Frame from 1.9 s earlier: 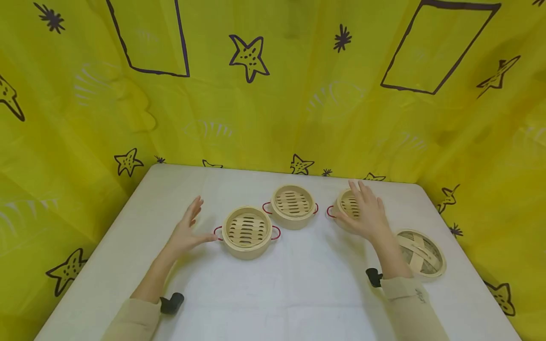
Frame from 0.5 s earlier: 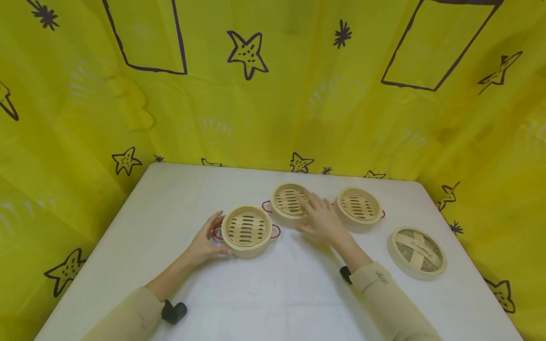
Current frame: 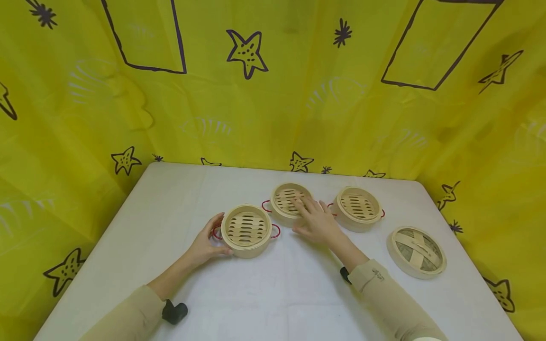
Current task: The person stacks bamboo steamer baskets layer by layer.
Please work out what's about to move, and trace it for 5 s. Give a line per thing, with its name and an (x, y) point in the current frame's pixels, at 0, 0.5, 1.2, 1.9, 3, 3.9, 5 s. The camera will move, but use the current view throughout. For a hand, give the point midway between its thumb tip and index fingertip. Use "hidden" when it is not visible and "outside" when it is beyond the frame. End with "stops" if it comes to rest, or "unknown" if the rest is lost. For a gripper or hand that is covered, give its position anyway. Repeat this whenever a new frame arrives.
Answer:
bamboo steamer basket with red handles: (291, 203) (291, 203) (291, 202) (292, 197) (257, 207) (248, 215) (248, 217)
right hand: (296, 214) (294, 217) (295, 220) (298, 213) (262, 228) (249, 237) (248, 240)

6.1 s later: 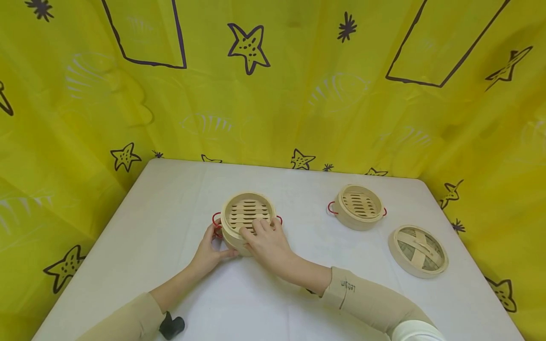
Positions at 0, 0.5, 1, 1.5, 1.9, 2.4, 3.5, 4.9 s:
right hand: (247, 241) (247, 240) (246, 239) (249, 237) (289, 195) (332, 190) (355, 212) (354, 214)

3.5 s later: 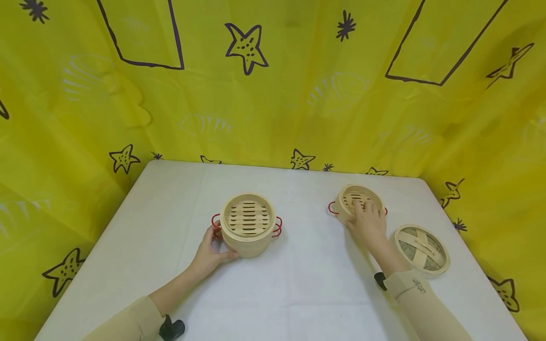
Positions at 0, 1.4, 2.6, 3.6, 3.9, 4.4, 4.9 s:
bamboo steamer basket with red handles: (359, 206) (359, 205) (322, 185) (278, 193) (267, 198) (256, 203) (250, 206)
right hand: (356, 212) (355, 214) (317, 204) (273, 218) (261, 222) (247, 225) (237, 233)

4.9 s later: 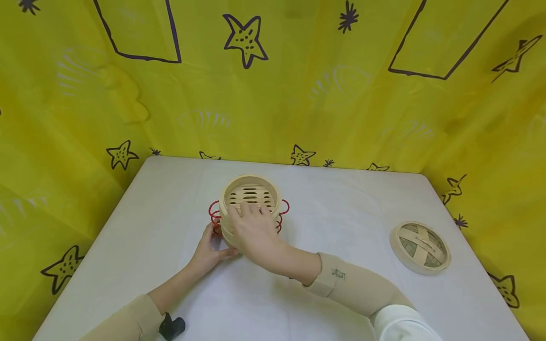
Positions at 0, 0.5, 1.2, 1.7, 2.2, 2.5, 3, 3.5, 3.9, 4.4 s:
right hand: (237, 231) (235, 233) (235, 233) (233, 220) (247, 220) (258, 221) (289, 216) (318, 213) (341, 212) (375, 211)

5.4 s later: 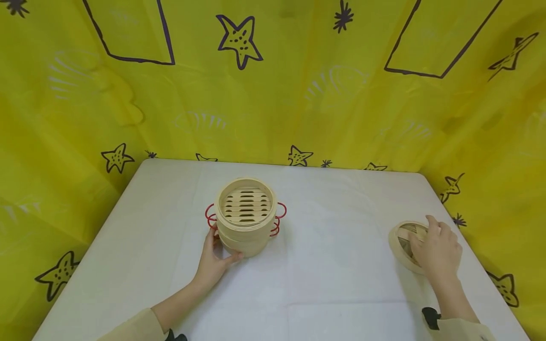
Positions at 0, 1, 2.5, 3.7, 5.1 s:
woven bamboo steamer lid: (419, 246) (418, 246) (418, 246) (402, 225) (337, 190)
right hand: (425, 226) (430, 238) (429, 241) (414, 219) (349, 182)

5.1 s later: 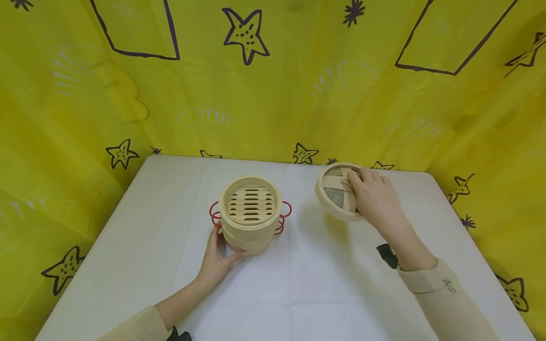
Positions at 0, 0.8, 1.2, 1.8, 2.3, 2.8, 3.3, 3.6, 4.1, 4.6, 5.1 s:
woven bamboo steamer lid: (346, 191) (296, 185) (272, 190) (255, 192) (250, 195) stops
right hand: (356, 182) (307, 174) (283, 178) (265, 181) (258, 184) stops

